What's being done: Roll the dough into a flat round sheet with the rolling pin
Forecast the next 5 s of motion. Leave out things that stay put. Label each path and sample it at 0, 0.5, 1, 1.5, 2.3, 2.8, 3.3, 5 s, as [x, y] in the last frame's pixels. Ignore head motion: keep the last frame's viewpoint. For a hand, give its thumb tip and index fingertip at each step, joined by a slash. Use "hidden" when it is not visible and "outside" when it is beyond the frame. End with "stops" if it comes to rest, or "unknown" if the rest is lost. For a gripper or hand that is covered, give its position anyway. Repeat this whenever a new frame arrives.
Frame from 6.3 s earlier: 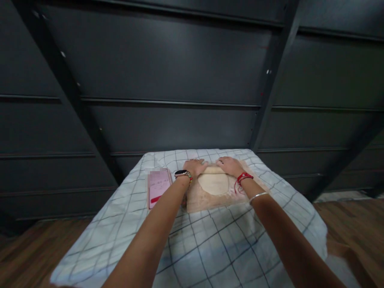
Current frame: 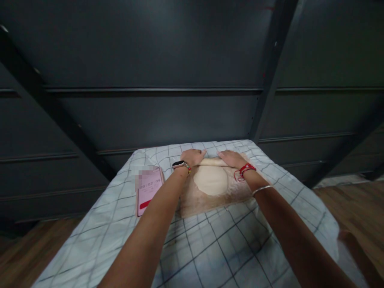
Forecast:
wooden rolling pin: [212, 162] [214, 172] [214, 171] [218, 162] [216, 169] [217, 165] [219, 163] [217, 165]
left hand: [207, 149]/[201, 156] [206, 173]/[202, 165] [205, 168]/[204, 161] [210, 151]/[209, 154] [206, 166]/[205, 164] [210, 156]/[209, 154] unknown
right hand: [218, 153]/[218, 154] [223, 173]/[227, 173] [223, 172]/[226, 166] [225, 158]/[222, 154] unknown

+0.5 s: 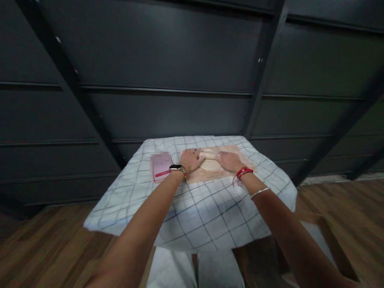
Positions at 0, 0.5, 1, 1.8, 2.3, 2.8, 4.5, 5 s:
left hand: [204, 156]/[201, 151] [203, 153]/[203, 149] [207, 142]/[206, 145] [204, 151]/[203, 151] [207, 145]/[206, 144] unknown
right hand: [216, 156]/[220, 158] [216, 155]/[219, 153] [219, 147]/[217, 145] unknown

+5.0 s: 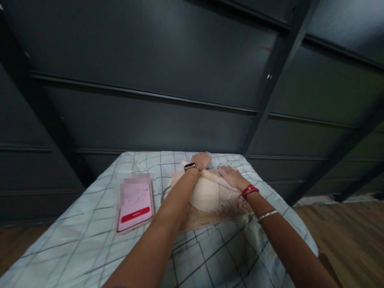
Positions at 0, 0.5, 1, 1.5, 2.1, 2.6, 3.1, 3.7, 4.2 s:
wooden rolling pin: [211, 176] [208, 178] [201, 192] [206, 179] [207, 180] [202, 191] [210, 181] [208, 181] [200, 188]

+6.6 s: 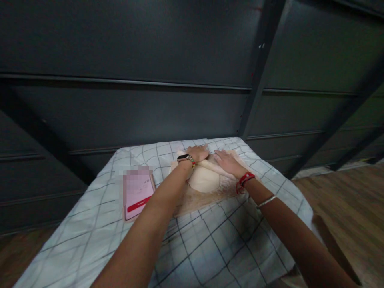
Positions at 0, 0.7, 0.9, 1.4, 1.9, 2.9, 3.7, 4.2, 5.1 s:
wooden rolling pin: [208, 165] [200, 172] [202, 170] [206, 165] [203, 171] [205, 165] [203, 171] [205, 166] [204, 171]
left hand: [207, 154]/[207, 149] [199, 163]/[197, 156] [201, 161]/[198, 156] [205, 147]/[203, 153] [204, 163]/[199, 161] [204, 151]/[202, 152] [201, 163]/[199, 164] [203, 153]/[199, 157] [198, 162]/[198, 164]
right hand: [215, 157]/[212, 154] [205, 173]/[203, 164] [206, 169]/[205, 161] [215, 155]/[213, 157] [208, 168]/[205, 164] [213, 155]/[213, 157] [207, 167]/[203, 160] [213, 157]/[210, 150] [210, 162]/[206, 156]

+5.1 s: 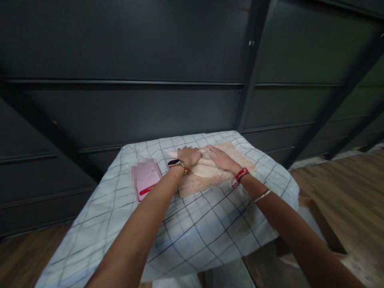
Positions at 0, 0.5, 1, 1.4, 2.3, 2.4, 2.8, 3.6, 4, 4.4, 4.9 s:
left hand: [197, 152]/[197, 155] [202, 144]/[199, 149] [201, 152]/[199, 152] [198, 155]/[197, 154] [201, 150]/[199, 151] [201, 151]/[199, 152] [199, 155]/[200, 154] [204, 146]/[202, 147] [201, 154]/[201, 153] [202, 148]/[201, 145] [204, 141]/[201, 138]
right hand: [208, 152]/[205, 148] [211, 145]/[209, 141] [207, 150]/[205, 149] [208, 152]/[206, 147] [208, 147]/[207, 144] [207, 148]/[206, 146] [205, 158]/[200, 152] [212, 148]/[208, 147] [206, 161]/[201, 154] [207, 154]/[203, 151] [212, 150]/[208, 149]

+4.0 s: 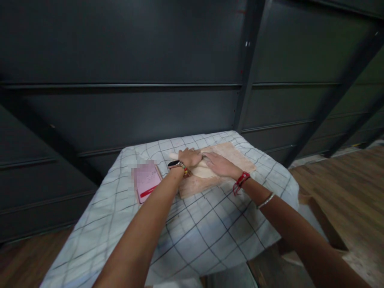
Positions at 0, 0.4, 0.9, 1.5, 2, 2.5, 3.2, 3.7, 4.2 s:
left hand: [201, 154]/[201, 154] [202, 149]/[201, 146] [204, 142]/[201, 139] [200, 153]/[200, 153] [203, 144]/[202, 144] [201, 152]/[200, 151] [203, 145]/[201, 145] [202, 152]/[200, 153] [203, 147]/[200, 148]
right hand: [206, 161]/[201, 155] [207, 155]/[203, 152] [212, 150]/[208, 149] [208, 159]/[205, 154] [211, 149]/[209, 146] [207, 156]/[203, 153] [211, 148]/[209, 145] [207, 155]/[203, 153] [209, 149]/[205, 148]

